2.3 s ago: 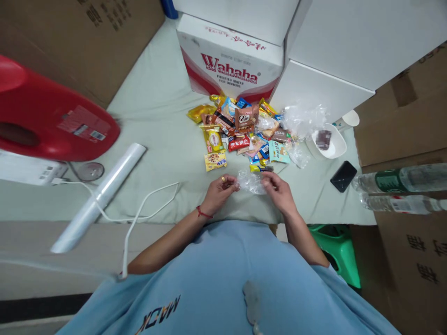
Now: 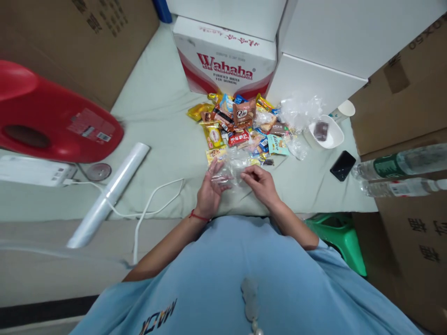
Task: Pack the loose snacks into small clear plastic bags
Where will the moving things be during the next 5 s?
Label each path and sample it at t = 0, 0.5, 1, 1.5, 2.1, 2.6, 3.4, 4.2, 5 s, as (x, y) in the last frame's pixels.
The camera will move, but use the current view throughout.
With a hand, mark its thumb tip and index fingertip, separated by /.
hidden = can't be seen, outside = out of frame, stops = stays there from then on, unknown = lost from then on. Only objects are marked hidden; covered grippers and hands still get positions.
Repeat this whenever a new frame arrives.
clear plastic film sheet: (232, 171) (240, 190) (236, 184) (244, 183) (252, 185) (250, 187) (250, 187) (246, 183) (240, 177)
red and white snack packet: (238, 139) (238, 139) (238, 139) (238, 139) (238, 139) (261, 131) (244, 179) stops
left hand: (212, 168)/(220, 158) (217, 208)/(218, 190) (229, 172)/(226, 178) (219, 176)/(213, 176) (223, 185)/(227, 174) (231, 191)/(228, 171) (226, 189)/(227, 174) (219, 210)/(228, 195) (211, 177)/(205, 166)
right hand: (240, 173)/(242, 176) (265, 196)/(269, 178) (242, 176)/(241, 173) (272, 173)/(272, 175) (283, 154)/(281, 152) (267, 131)/(262, 133) (249, 184)/(239, 173) (262, 183)/(259, 185) (242, 154)/(242, 148)

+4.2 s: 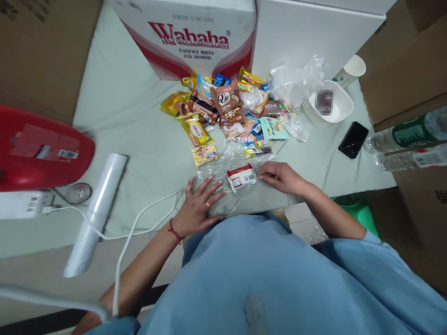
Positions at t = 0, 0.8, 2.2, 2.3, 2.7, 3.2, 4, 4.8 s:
clear plastic film sheet: (241, 181) (236, 173) (250, 174) (249, 172) (248, 173) (227, 173) hidden (316, 101)
red and white snack packet: (242, 177) (242, 177) (240, 173) (239, 168) (241, 169) (227, 173) hidden (316, 101)
left hand: (218, 213)/(226, 195) (202, 179)/(192, 168) (240, 183)/(243, 174) (241, 186)/(245, 177) (238, 187)/(247, 177) (219, 203)/(227, 194) (216, 200)/(222, 195) (244, 175)/(249, 180)
right hand: (260, 177)/(257, 180) (234, 146)/(233, 139) (243, 195)/(233, 190) (252, 197)/(240, 189) (264, 173)/(262, 173) (217, 182)/(222, 171) unknown

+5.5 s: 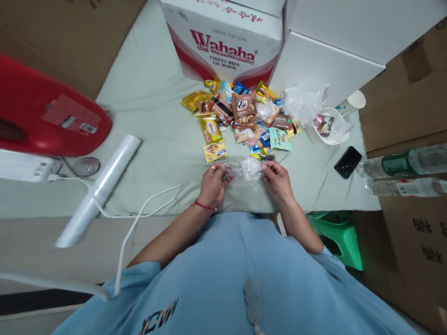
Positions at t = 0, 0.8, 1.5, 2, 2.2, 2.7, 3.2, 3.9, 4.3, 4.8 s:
clear plastic film sheet: (246, 169) (248, 161) (241, 174) (246, 175) (245, 177) (244, 188) (246, 183) (254, 180) (252, 185) (252, 185)
brown Q snack packet: (244, 108) (244, 108) (244, 108) (244, 108) (244, 108) (244, 108) (244, 108) (244, 108) (246, 109) (244, 178)
left hand: (229, 166)/(224, 168) (213, 151)/(217, 159) (216, 187)/(216, 178) (220, 159)/(220, 165) (204, 160)/(207, 167) (219, 172)/(227, 162) (207, 169)/(197, 160) (228, 183)/(229, 167) stops
right hand: (262, 166)/(262, 166) (283, 174)/(283, 175) (258, 159)/(255, 161) (274, 162)/(270, 161) (283, 173)/(278, 176) (247, 171)/(247, 162) (283, 158)/(285, 154) (279, 152)/(274, 152) (252, 95)/(253, 100) (242, 192)/(244, 187)

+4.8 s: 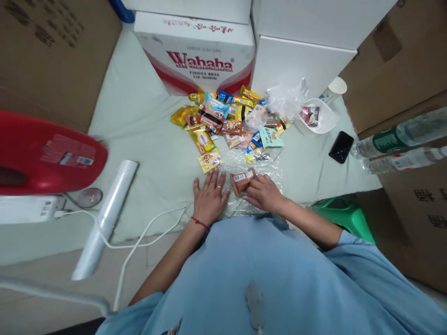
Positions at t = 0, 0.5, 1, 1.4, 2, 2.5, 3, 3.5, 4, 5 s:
clear plastic film sheet: (253, 184) (253, 184) (243, 187) (245, 179) (248, 180) (250, 184) (244, 181) (254, 181) (239, 175) (342, 110)
brown Q snack packet: (243, 181) (240, 181) (244, 182) (244, 182) (245, 182) (244, 182) (237, 180) (242, 177) (239, 175) (342, 110)
left hand: (228, 188)/(226, 172) (221, 191)/(219, 174) (211, 203)/(215, 202) (211, 173)/(209, 167) (235, 185)/(240, 177) (236, 184)/(239, 181) (214, 177)/(207, 174) (247, 193)/(252, 182) (244, 192)/(248, 189) (215, 198)/(217, 191)
right hand: (243, 194)/(245, 190) (242, 190)/(241, 175) (269, 205)/(263, 204) (272, 168)/(270, 171) (245, 156)/(241, 151) (240, 170)/(240, 171) (236, 191)/(230, 189) (262, 189)/(255, 180) (244, 170)/(241, 171) (355, 104)/(346, 103)

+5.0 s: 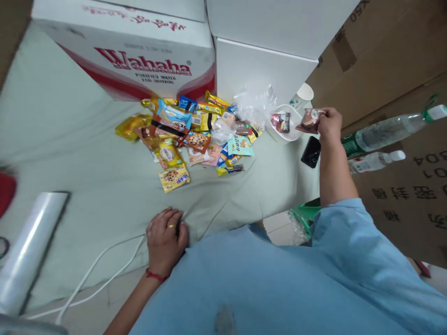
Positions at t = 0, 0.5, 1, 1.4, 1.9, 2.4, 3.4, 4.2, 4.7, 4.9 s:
clear plastic film sheet: (309, 120) (289, 129) stops
brown Q snack packet: (309, 120) (289, 129) stops
clear plastic film sheet: (297, 121) (305, 121) (317, 120) (214, 190) (203, 191) (204, 192) (206, 188) (212, 191) (203, 192) (196, 193)
left hand: (183, 222)/(184, 214) (182, 221)/(184, 214) (178, 221)/(180, 216) (215, 187)/(213, 186) (197, 188)/(201, 192) (204, 192)/(201, 192) (196, 192)/(189, 194) (196, 190)/(192, 193) (196, 195)/(191, 198) (177, 195)/(171, 199)

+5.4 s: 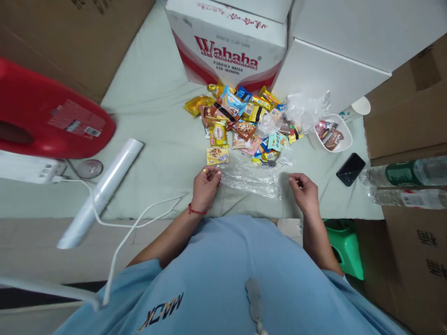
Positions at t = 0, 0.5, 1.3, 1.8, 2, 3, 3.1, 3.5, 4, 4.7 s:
clear plastic film sheet: (251, 178) (238, 184) (246, 163) (236, 165) (232, 178) (244, 192) (244, 193) (248, 187) (251, 193) (238, 185)
left hand: (223, 171)/(218, 172) (211, 182)/(206, 181) (227, 164)/(222, 164) (230, 172)/(225, 172) (224, 174)/(227, 173) (213, 190)/(211, 176) (213, 193)/(210, 169) (214, 198)/(220, 177) (255, 205)/(247, 182) (212, 172)/(216, 177)
right hand: (288, 178)/(287, 178) (262, 175)/(258, 176) (278, 151)/(271, 146) (240, 154)/(240, 165) (229, 164)/(235, 171) (272, 196)/(276, 184) (266, 179)/(273, 168) (250, 162)/(248, 161) (249, 163)/(247, 159) (250, 166)/(255, 167)

